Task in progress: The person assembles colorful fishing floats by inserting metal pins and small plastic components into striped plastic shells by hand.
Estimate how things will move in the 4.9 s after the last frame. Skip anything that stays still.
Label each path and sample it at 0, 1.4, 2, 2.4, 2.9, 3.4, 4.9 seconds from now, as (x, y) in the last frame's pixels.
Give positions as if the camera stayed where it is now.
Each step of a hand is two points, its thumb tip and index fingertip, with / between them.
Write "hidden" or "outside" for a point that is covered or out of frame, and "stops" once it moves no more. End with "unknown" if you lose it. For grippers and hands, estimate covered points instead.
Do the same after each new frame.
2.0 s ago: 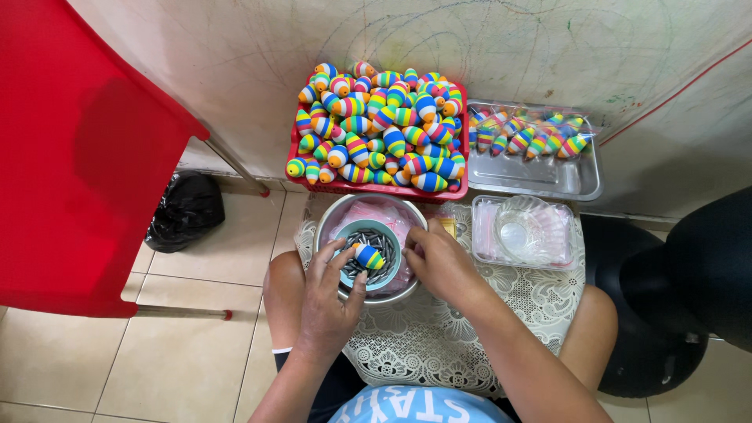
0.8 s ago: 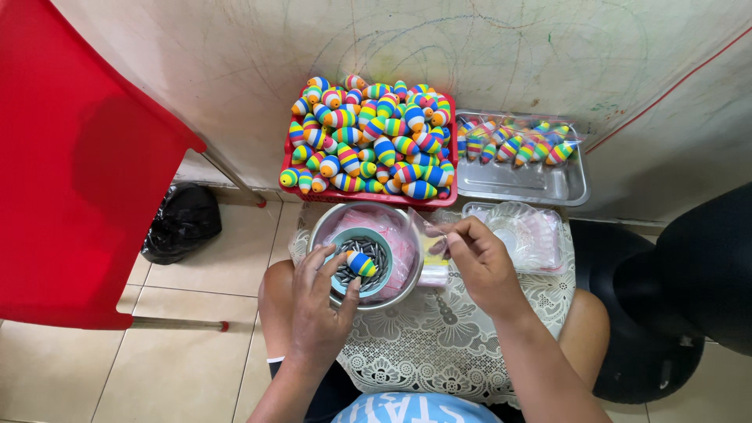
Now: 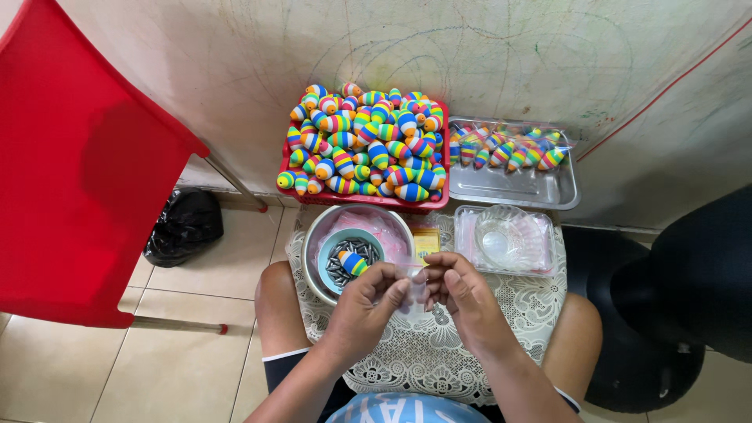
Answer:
small clear zip bag: (412, 289) (411, 308) (408, 301) (412, 310) (413, 299) (410, 290) (297, 266)
left hand: (407, 284)/(408, 289) (430, 322)/(428, 287) (427, 313)/(418, 277) (432, 319)/(426, 287) (400, 296)/(395, 263) (384, 280)/(383, 280) (315, 266)/(300, 244)
right hand: (449, 272)/(426, 261) (418, 295)/(433, 315) (427, 315)/(445, 286) (422, 319)/(421, 309) (439, 312)/(431, 305) (439, 301)/(430, 292) (379, 276)/(382, 256)

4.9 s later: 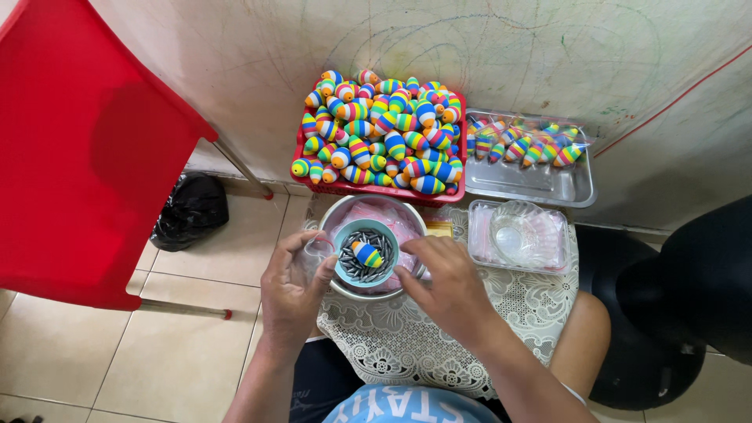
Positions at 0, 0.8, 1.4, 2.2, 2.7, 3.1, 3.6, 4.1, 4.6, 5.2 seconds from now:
striped fishing float with wide blue band: (368, 254) (405, 242) (422, 268) (417, 276) (423, 286) (421, 283) (412, 280) (421, 295) stops
small clear zip bag: (314, 257) (361, 261) (395, 275) (404, 281) (429, 284) (424, 284) (421, 280) (426, 292) stops
left hand: (332, 258)/(317, 235) (377, 275)/(356, 245) (419, 285)/(405, 254) (428, 289)/(418, 256) (447, 290)/(442, 261) (437, 303)/(412, 240) (433, 294)/(424, 262) (440, 300)/(436, 265) (439, 288)/(440, 288) (447, 295)/(445, 293)
right hand: (395, 270)/(399, 250) (405, 254)/(414, 234) (428, 285)/(440, 262) (417, 293)/(432, 273) (431, 289)/(438, 285) (452, 295)/(447, 295) (444, 304)/(435, 299) (446, 297)/(451, 295) (444, 296)/(442, 299) (446, 298)/(444, 298)

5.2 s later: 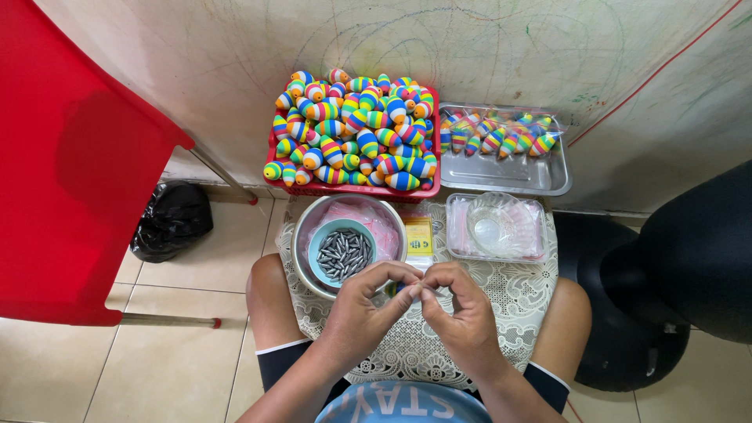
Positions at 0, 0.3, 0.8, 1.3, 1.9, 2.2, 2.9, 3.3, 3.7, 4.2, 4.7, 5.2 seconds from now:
striped fishing float with wide blue band: (396, 290) (394, 292) (391, 296) (393, 297) (393, 291) (392, 289) (399, 300) (397, 302) (398, 299) (399, 304) (411, 303) (506, 203)
small clear zip bag: (402, 290) (397, 291) (395, 294) (397, 295) (403, 288) (402, 287) (406, 298) (404, 299) (404, 296) (404, 301) (415, 298) (508, 203)
left hand: (421, 289)/(419, 287) (420, 289)/(419, 287) (419, 290)/(417, 290) (415, 291)/(413, 292) (399, 283)/(400, 283) (396, 280)/(397, 282) (415, 296)/(413, 294) (411, 294)/(411, 293) (408, 291)/(408, 291) (403, 291)/(404, 292) (416, 293)/(418, 290) (400, 293)/(401, 267)
right hand: (422, 293)/(420, 293) (420, 294)/(419, 295) (420, 295)/(416, 298) (420, 300)/(421, 306) (420, 303)/(423, 307) (420, 303)/(423, 307) (418, 299)/(420, 302) (416, 302)/(412, 305) (417, 298)/(420, 304) (416, 307)/(434, 320) (424, 303)/(419, 299) (533, 206)/(528, 204)

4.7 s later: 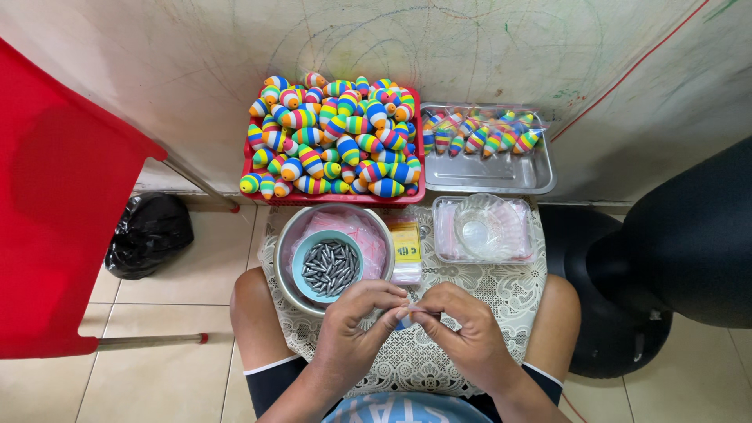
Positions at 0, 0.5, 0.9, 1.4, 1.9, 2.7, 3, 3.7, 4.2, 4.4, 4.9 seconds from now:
striped fishing float with wide blue band: (399, 320) (492, 206) (544, 140) (447, 147) (433, 151) hidden hidden hidden hidden hidden hidden
small clear zip bag: (404, 314) (494, 206) (549, 138) (449, 143) (434, 148) hidden hidden hidden hidden hidden hidden
left hand: (405, 310)/(407, 306) (388, 311)/(388, 282) (388, 315)/(391, 292) (388, 317)/(391, 294) (382, 316)/(384, 292) (383, 321)/(385, 296) (381, 321)/(382, 297) (307, 294)/(310, 280) (284, 288)/(286, 274) (293, 286)/(293, 272) (481, 342)/(487, 364)
right hand: (413, 319)/(408, 314) (519, 211)/(515, 208) (566, 138)/(566, 137) (464, 140)/(456, 141) (439, 144)/(441, 133) (431, 171)/(428, 167) (432, 171)/(433, 171) (431, 173)/(434, 170) (438, 156)/(439, 158) (438, 164)/(440, 167) (446, 143)/(427, 146)

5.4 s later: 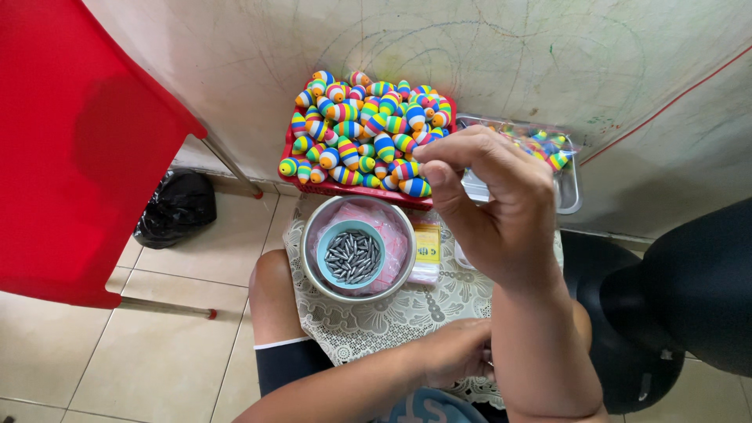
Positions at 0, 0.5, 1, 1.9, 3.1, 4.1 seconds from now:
left hand: (509, 330)/(510, 341) (365, 303)/(360, 317) (373, 303)/(366, 318) (368, 297)/(363, 310) stops
right hand: (430, 164)/(422, 164) (410, 246)/(411, 240) (413, 243)/(405, 236) (397, 243)/(406, 234) (394, 241)/(396, 240) (401, 240)/(403, 238)

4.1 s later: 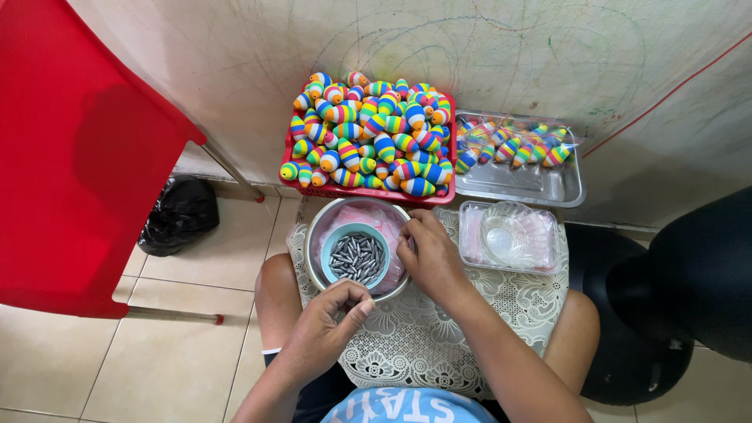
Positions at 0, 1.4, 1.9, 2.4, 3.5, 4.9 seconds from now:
small clear zip bag: hidden (401, 271) (409, 295) (410, 294) (419, 303) (399, 305)
left hand: (372, 302)/(369, 313) (379, 283)/(363, 243) (429, 307)/(425, 289) (425, 306)/(421, 273) (397, 310)/(394, 303) (412, 309)/(413, 279)
right hand: (402, 241)/(404, 239) (418, 268)/(415, 278) (428, 280)/(434, 304) (434, 306)/(445, 275) (441, 312)/(435, 306) (414, 320)/(401, 306)

